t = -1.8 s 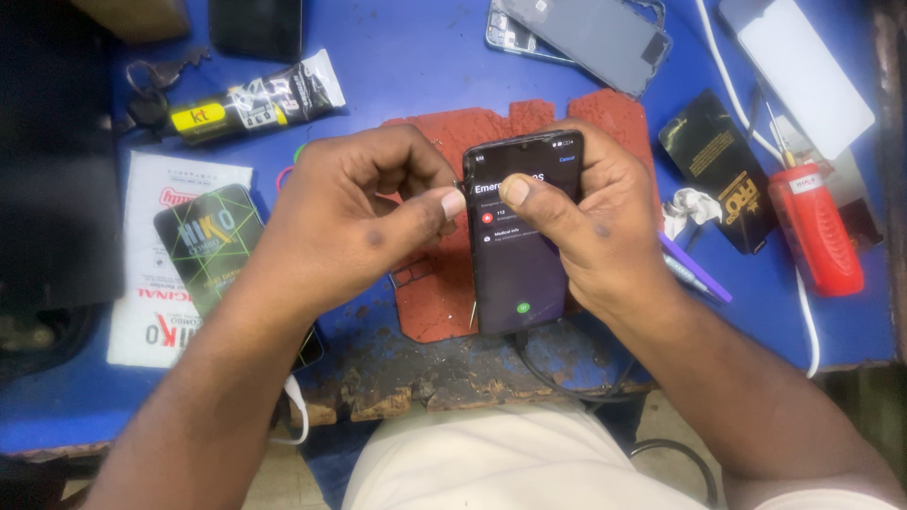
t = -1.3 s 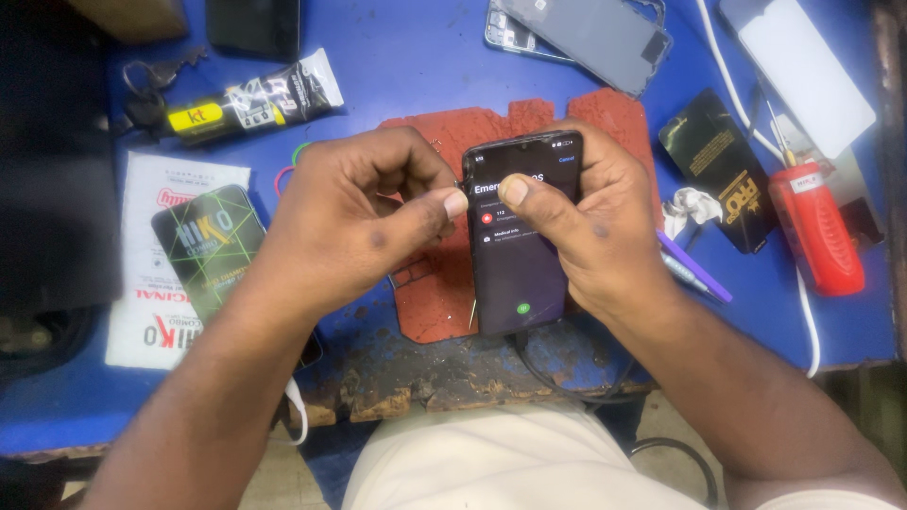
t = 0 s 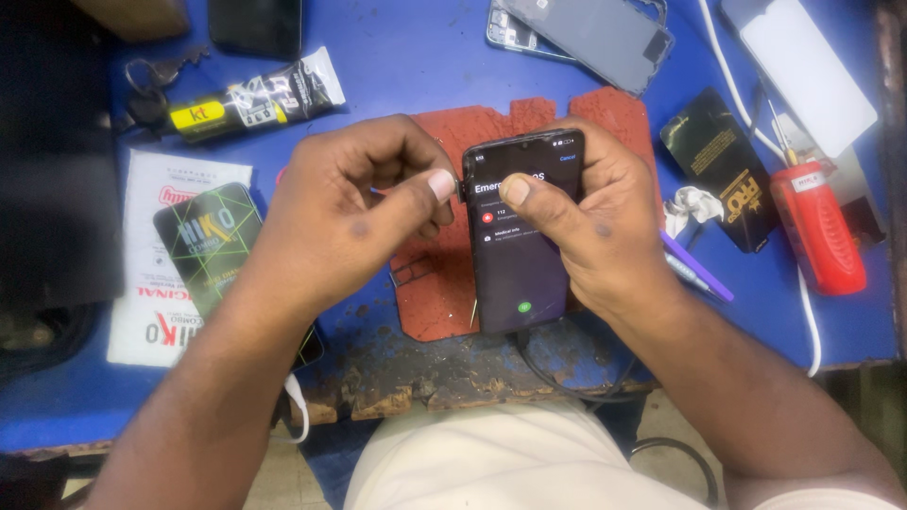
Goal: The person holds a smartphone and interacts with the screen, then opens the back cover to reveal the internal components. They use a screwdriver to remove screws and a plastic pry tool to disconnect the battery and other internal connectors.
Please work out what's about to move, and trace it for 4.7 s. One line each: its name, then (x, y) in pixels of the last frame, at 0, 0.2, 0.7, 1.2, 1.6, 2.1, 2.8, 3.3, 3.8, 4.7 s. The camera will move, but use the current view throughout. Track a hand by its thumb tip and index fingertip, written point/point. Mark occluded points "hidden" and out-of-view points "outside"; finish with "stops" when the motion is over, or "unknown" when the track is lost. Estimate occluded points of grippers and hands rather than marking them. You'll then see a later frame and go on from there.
small SIM card tray: (463, 190) (463, 189) (463, 190) (462, 190) (462, 190) (453, 214) (458, 198) hidden hidden hidden
left hand: (445, 179)/(444, 189) (446, 183)/(446, 192) (451, 192)/(447, 195) (450, 194)/(445, 194) (452, 197)/(447, 196) (451, 216)/(452, 198) (446, 194)/(459, 182) (444, 169)/(451, 166) (469, 195)/(449, 180) (472, 200)/(437, 195)
right hand: (515, 185)/(519, 162) (514, 185)/(519, 162) (513, 185)/(520, 163) (512, 186)/(519, 163) (513, 185)/(517, 163) (503, 205)/(507, 180) (507, 191)/(512, 171) (517, 179)/(521, 156) (517, 180)/(518, 161) (507, 195)/(504, 175)

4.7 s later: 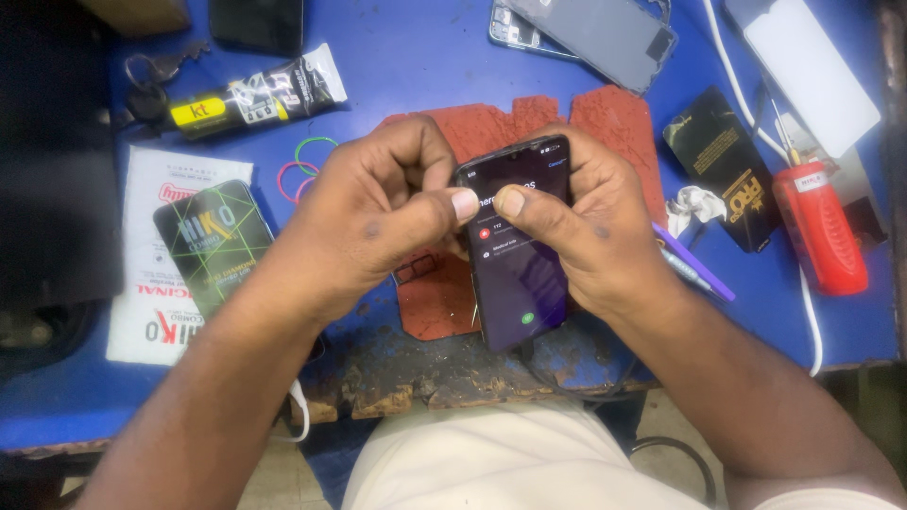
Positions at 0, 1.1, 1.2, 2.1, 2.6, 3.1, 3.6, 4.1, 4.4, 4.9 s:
black smartphone with lit screen: (517, 242) (531, 245) (531, 245) (530, 254) (568, 288) (590, 291) (588, 286) (538, 264) (525, 260) (525, 263)
small SIM card tray: hidden (474, 196) (474, 197) (459, 206) (438, 206) (452, 210) (458, 207) (447, 197) stops
left hand: (475, 200)/(441, 195) (463, 197)/(480, 201) (465, 197)/(481, 199) (453, 206)/(452, 214) (438, 206)/(437, 205) (453, 210)/(451, 212) (454, 210)/(456, 215) (447, 191)/(449, 203) (447, 193)/(459, 197) (444, 203)/(449, 201)
right hand: (510, 196)/(507, 177) (508, 201)/(504, 180) (508, 199)/(504, 181) (516, 199)/(511, 187) (613, 231)/(586, 234) (645, 256)/(604, 247) (638, 251)/(603, 245) (556, 216)/(545, 213) (536, 216)/(525, 211) (531, 220)/(519, 204)

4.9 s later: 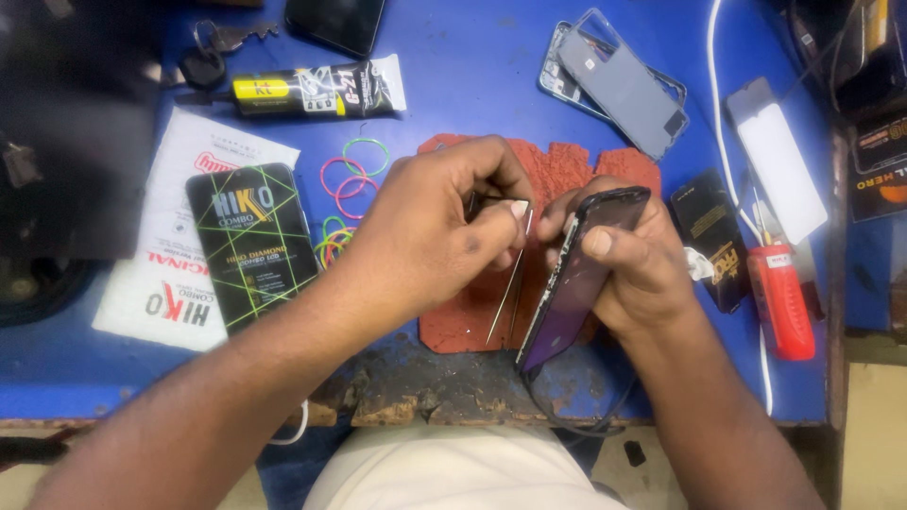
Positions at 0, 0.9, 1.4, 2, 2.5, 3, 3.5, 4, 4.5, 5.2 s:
black smartphone with lit screen: (578, 279) (567, 274) (566, 271) (565, 269) (565, 272) (555, 276) (557, 278) (572, 269) (568, 271) (563, 224)
small SIM card tray: (519, 207) (538, 224) (532, 216) (537, 221) (534, 224) (515, 230) (520, 230) (527, 209) (530, 214) hidden
left hand: (517, 207)/(520, 206) (533, 226)/(530, 220) (534, 216)/(512, 212) (539, 222)/(515, 226) (531, 229)/(524, 238) (517, 230)/(508, 239) (525, 231)/(524, 217) (510, 200)/(542, 192) (524, 209)/(535, 202) (533, 199)/(525, 149)
right hand: (597, 239)/(578, 221) (573, 232)/(570, 210) (563, 229)/(557, 213) (559, 232)/(561, 214) (560, 233)/(568, 213) (542, 242)/(548, 221) (546, 240)/(551, 224) (563, 224)/(565, 208) (553, 230)/(551, 213) (566, 215)/(563, 152)

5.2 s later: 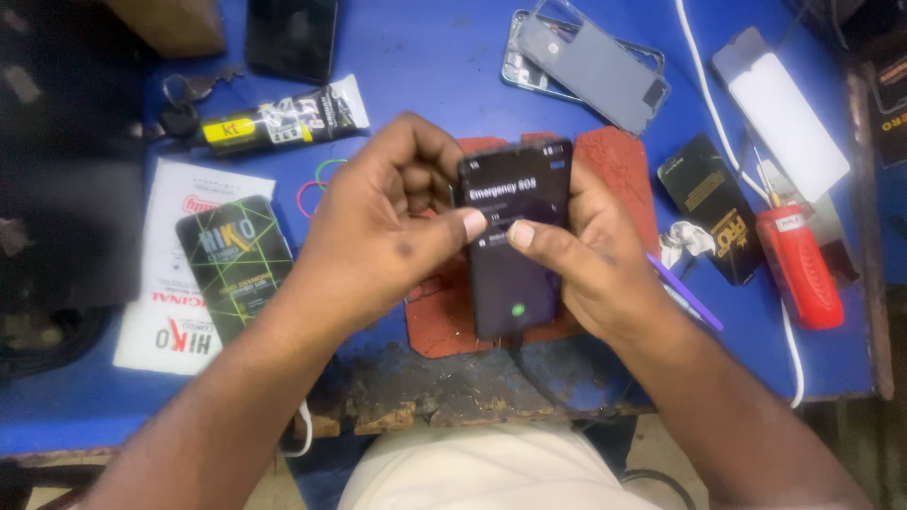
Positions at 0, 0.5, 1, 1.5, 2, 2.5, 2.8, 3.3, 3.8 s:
black smartphone with lit screen: (517, 238) (510, 204) stops
left hand: (482, 219)/(464, 175) (423, 144)/(457, 129) (431, 154)/(458, 136) (434, 155)/(451, 138) (430, 148)/(460, 130) (422, 141)/(459, 128) (421, 139)/(457, 127) (438, 146)/(463, 134) (438, 144)/(459, 133)
right hand: (518, 228)/(510, 171) (505, 231)/(506, 160) (502, 235)/(500, 167) (497, 238)/(492, 163) (504, 232)/(499, 164) (505, 231)/(505, 161) (504, 230)/(505, 163) (503, 232)/(499, 159) (502, 231)/(494, 159)

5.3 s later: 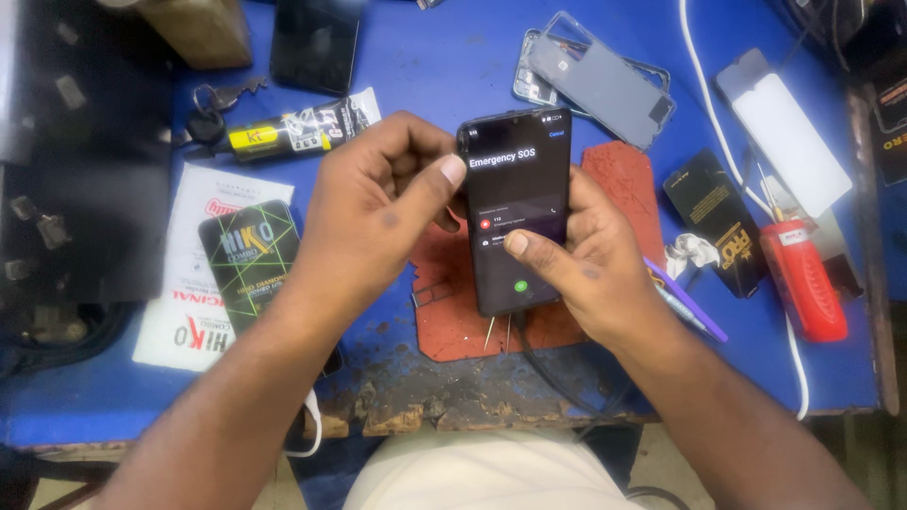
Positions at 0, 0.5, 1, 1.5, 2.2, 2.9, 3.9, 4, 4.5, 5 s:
black smartphone with lit screen: (516, 213) (517, 218) (517, 215) (519, 211) (516, 210) (523, 188) (543, 165) (552, 156) (516, 183) (503, 199)
left hand: (455, 165)/(460, 165) (454, 165)/(446, 176) (454, 164)/(449, 175) (457, 162)/(451, 175) (452, 162)/(446, 176) (409, 126)/(424, 148) (330, 11)/(363, 15) (371, 63)/(397, 57) (508, 172)/(518, 74) (536, 229)/(542, 124)
right hand: (512, 239)/(510, 175) (514, 244)/(511, 178) (513, 240)/(512, 181) (514, 237)/(510, 175) (514, 238)/(510, 179) (552, 196)/(522, 155) (594, 202)/(575, 84) (595, 208)/(582, 79) (548, 220)/(515, 142) (532, 246)/(500, 166)

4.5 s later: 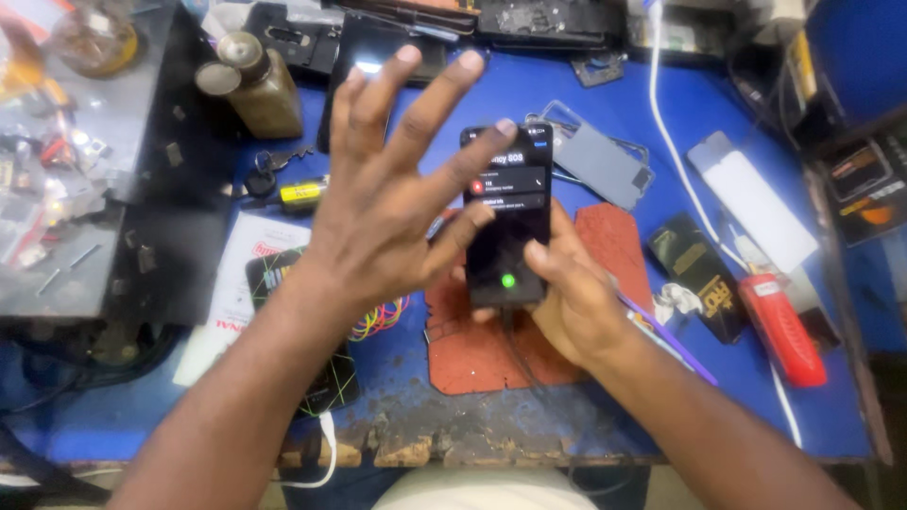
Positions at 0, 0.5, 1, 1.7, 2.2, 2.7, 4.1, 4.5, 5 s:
black smartphone with lit screen: (507, 217) (496, 232) (503, 223) (508, 199) (506, 199) (502, 203) (502, 203) (501, 205) (502, 213)
left hand: (500, 205)/(505, 128) (524, 251)/(527, 168) (447, 178)/(450, 125) (435, 170)/(445, 124) (434, 168)/(447, 129) (435, 170)/(448, 133) (430, 153)/(420, 152) (435, 162)/(422, 165) (446, 167)/(434, 173)
right hand: (534, 245)/(506, 184) (522, 268)/(494, 205) (542, 246)/(499, 190) (522, 277)/(497, 175) (523, 297)/(501, 185) (527, 270)/(491, 189) (514, 277)/(497, 184) (511, 275)/(497, 186) (513, 271)/(500, 196)

